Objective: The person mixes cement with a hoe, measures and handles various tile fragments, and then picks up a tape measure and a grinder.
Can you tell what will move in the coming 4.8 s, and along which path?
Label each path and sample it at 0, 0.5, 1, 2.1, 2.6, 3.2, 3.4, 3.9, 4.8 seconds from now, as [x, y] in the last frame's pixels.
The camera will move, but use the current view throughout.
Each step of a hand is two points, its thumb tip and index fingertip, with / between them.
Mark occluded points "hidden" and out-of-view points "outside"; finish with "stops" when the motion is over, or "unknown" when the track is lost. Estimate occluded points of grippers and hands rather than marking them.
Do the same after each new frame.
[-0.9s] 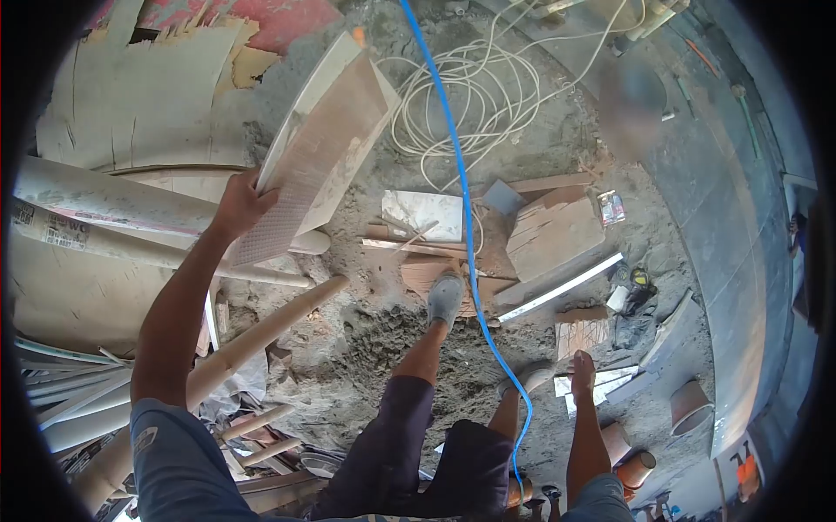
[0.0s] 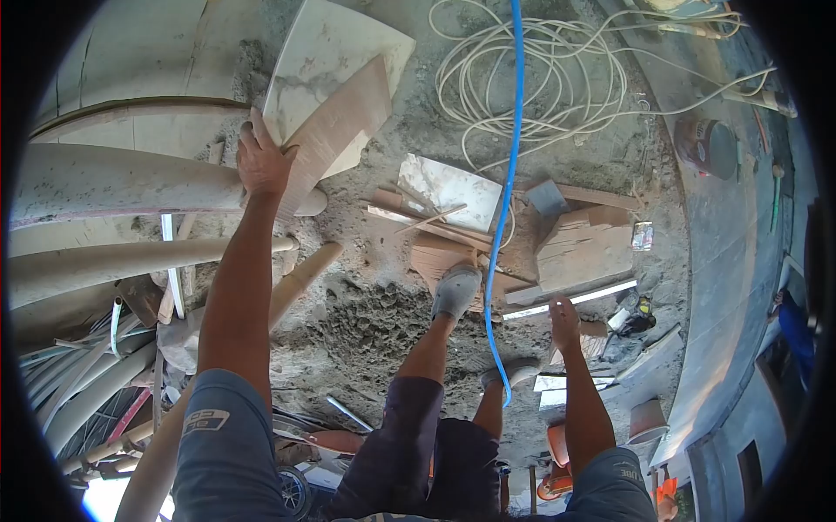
large marble tile with brown tile piece: [333, 98] [318, 117] [316, 113] [306, 104] stops
stack of white tile offcuts: [559, 389] [559, 389] [559, 389] [571, 382] [569, 378] [560, 395] [559, 395] [565, 379] [404, 221]
dark grey rectangular tile: hidden hidden hidden [600, 398] [600, 398] [600, 398] [604, 390] [596, 415] [442, 165]
left hand: [293, 144]/[257, 111] [312, 181]/[325, 158] [339, 180]/[361, 158] [560, 392]/[559, 374] [562, 395]/[557, 373] [563, 408]/[558, 402] [561, 415]/[556, 405] [563, 406]/[563, 394] [376, 200]/[358, 178]
right hand: [550, 303]/[553, 297] [568, 322]/[573, 316] [542, 320]/[553, 312] [571, 399]/[566, 406] [568, 391]/[568, 397] [591, 404]/[592, 408] [593, 395]/[590, 399] [587, 434]/[583, 424] [416, 219]/[434, 205]

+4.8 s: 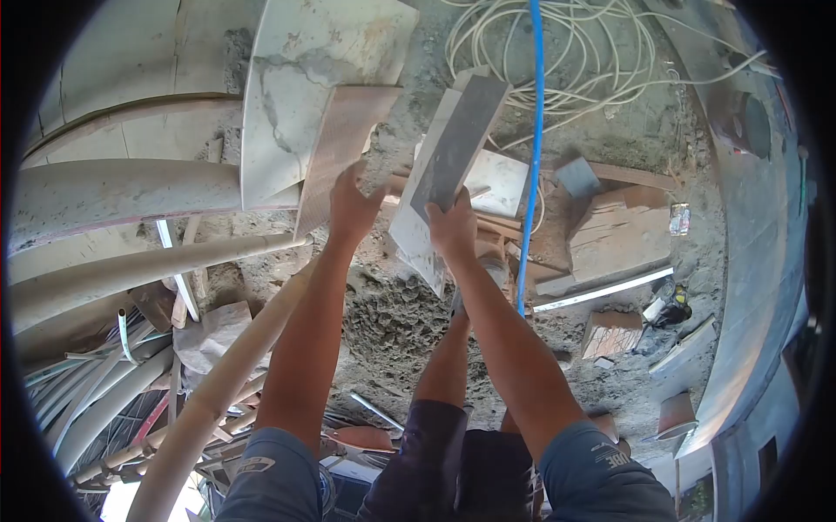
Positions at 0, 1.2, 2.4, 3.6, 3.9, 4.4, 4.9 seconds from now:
stack of white tile offcuts: [421, 209] [376, 117] stops
dark grey rectangular tile: [460, 144] [386, 110] stops
scored terracotta block: [611, 335] [611, 335] [628, 298] [630, 244] stops
long silver metal strip: [604, 290] [604, 290] [604, 290] [628, 301] [618, 280] [425, 128] [433, 136]
left hand: [386, 187]/[363, 163] [496, 366]/[491, 333] [467, 444]/[466, 422] [464, 441]/[461, 420] [474, 443]/[469, 420] [468, 435]/[457, 408] [468, 438]/[461, 415]
right hand: [433, 206]/[454, 190] [589, 334]/[609, 327] [637, 300]/[658, 317] [622, 301]/[622, 299] [594, 304]/[599, 297] [416, 174]/[445, 144] [672, 305]/[681, 310]

